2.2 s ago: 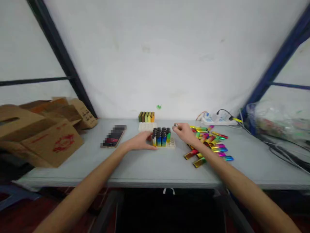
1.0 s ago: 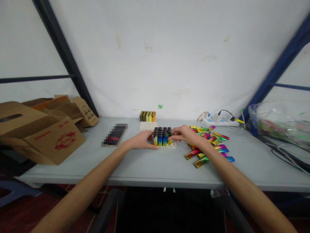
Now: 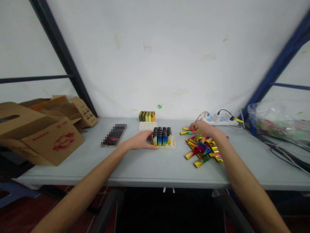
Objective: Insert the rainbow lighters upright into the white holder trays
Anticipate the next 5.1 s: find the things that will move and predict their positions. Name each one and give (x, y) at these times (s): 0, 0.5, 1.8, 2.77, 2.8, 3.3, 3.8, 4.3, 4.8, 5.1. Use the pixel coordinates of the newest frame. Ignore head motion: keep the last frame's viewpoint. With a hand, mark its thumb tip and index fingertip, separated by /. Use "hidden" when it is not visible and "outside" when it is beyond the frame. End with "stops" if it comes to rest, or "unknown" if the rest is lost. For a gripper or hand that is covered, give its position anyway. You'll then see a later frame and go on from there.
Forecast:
green-gold rainbow lighter: (189, 129) (181, 123) (180, 126) (172, 138) (172, 138) (170, 140) stops
silver-gold rainbow lighter: hidden hidden hidden hidden hidden (194, 128) (194, 128) (192, 128) (187, 123) (181, 144)
right hand: (193, 133)/(190, 130) (182, 125)/(181, 124) (177, 122)/(182, 129) (173, 138)/(176, 138) (172, 140)/(176, 138) (169, 143)/(177, 141) (196, 123)/(195, 122) (192, 130)/(191, 129) (186, 124)/(185, 124) (185, 122)/(182, 123)

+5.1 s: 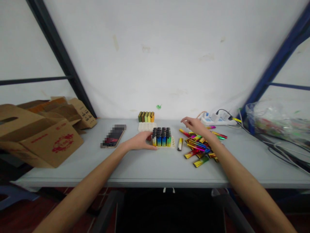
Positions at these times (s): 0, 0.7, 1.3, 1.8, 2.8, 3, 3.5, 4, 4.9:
silver-gold rainbow lighter: (180, 144) (179, 146) (177, 126) (178, 125) (177, 127) (177, 125) (176, 124) (176, 126) (174, 127)
right hand: (184, 123)/(182, 123) (178, 149)/(175, 142) (175, 127)/(175, 126) (174, 122)/(172, 124) (175, 123)/(180, 131) (176, 118)/(175, 129) (174, 119)/(172, 124) (173, 123)/(177, 131) (172, 126)/(173, 126)

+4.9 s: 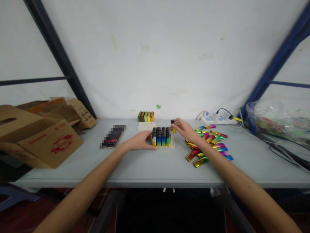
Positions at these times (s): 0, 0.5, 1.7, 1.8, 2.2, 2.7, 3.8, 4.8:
silver-gold rainbow lighter: (173, 126) (172, 132) stops
red-gold rainbow lighter: hidden hidden (183, 131) (182, 130) (179, 125) (181, 121) (180, 124) (175, 128)
right hand: (171, 125)/(172, 125) (171, 133)/(171, 130) (185, 132)/(182, 131) (183, 132)/(181, 131) (178, 128)/(177, 124) (175, 120)/(179, 126) (173, 123)/(179, 129) (172, 125)/(176, 129)

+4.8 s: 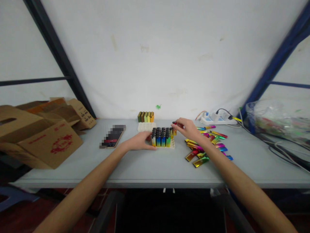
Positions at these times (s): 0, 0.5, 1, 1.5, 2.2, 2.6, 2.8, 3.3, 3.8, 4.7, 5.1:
red-gold rainbow lighter: (175, 128) (173, 134) (172, 135) (172, 135) (172, 135) (172, 135) (172, 135) (172, 135) (172, 135) (172, 135) hidden
green-gold rainbow lighter: hidden hidden hidden (197, 128) (185, 130) (183, 129) (181, 126) (180, 123) (179, 127) (177, 126) (174, 135)
right hand: (172, 125)/(176, 129) (170, 136)/(176, 137) (180, 124)/(183, 131) (192, 129)/(195, 128) (177, 133)/(184, 130) (183, 131)/(179, 131) (180, 128)/(177, 123) (178, 118)/(176, 123) (177, 123)/(180, 130) (173, 122)/(175, 124) (170, 134)/(179, 133)

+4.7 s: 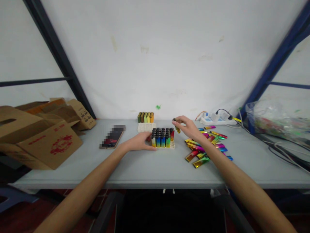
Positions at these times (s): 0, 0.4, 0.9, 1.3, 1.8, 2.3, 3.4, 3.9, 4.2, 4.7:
green-gold rainbow lighter: (177, 126) (174, 135) (173, 137) (173, 137) (173, 137) (173, 137) (173, 137) (173, 137) (173, 137) hidden
green-gold rainbow lighter: hidden hidden hidden hidden (196, 129) (192, 129) (180, 126) (180, 128) (179, 129) (173, 138)
right hand: (173, 122)/(175, 124) (170, 134)/(179, 134) (170, 139)/(179, 137) (175, 131)/(182, 134) (197, 134)/(194, 132) (192, 135)/(193, 132) (173, 123)/(179, 132) (172, 126)/(177, 132) (174, 124)/(175, 128) (173, 136)/(176, 134)

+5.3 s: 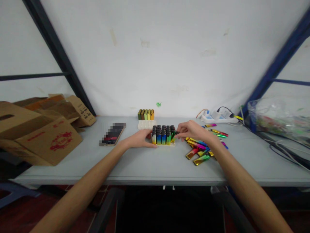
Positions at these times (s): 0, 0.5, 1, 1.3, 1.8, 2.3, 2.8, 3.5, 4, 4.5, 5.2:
magenta-gold rainbow lighter: hidden (194, 140) (193, 138) (193, 135) (183, 120) (180, 122) (182, 121) (179, 129) (180, 123) (174, 137) (173, 138)
right hand: (175, 138)/(179, 136) (176, 137)/(182, 136) (193, 148)/(195, 143) (189, 140)/(191, 138) (185, 117)/(190, 118) (179, 122)/(175, 118) (182, 114)/(181, 121) (176, 124)/(179, 131) (179, 116)/(173, 124) (172, 132)/(175, 131) (171, 139)/(179, 138)

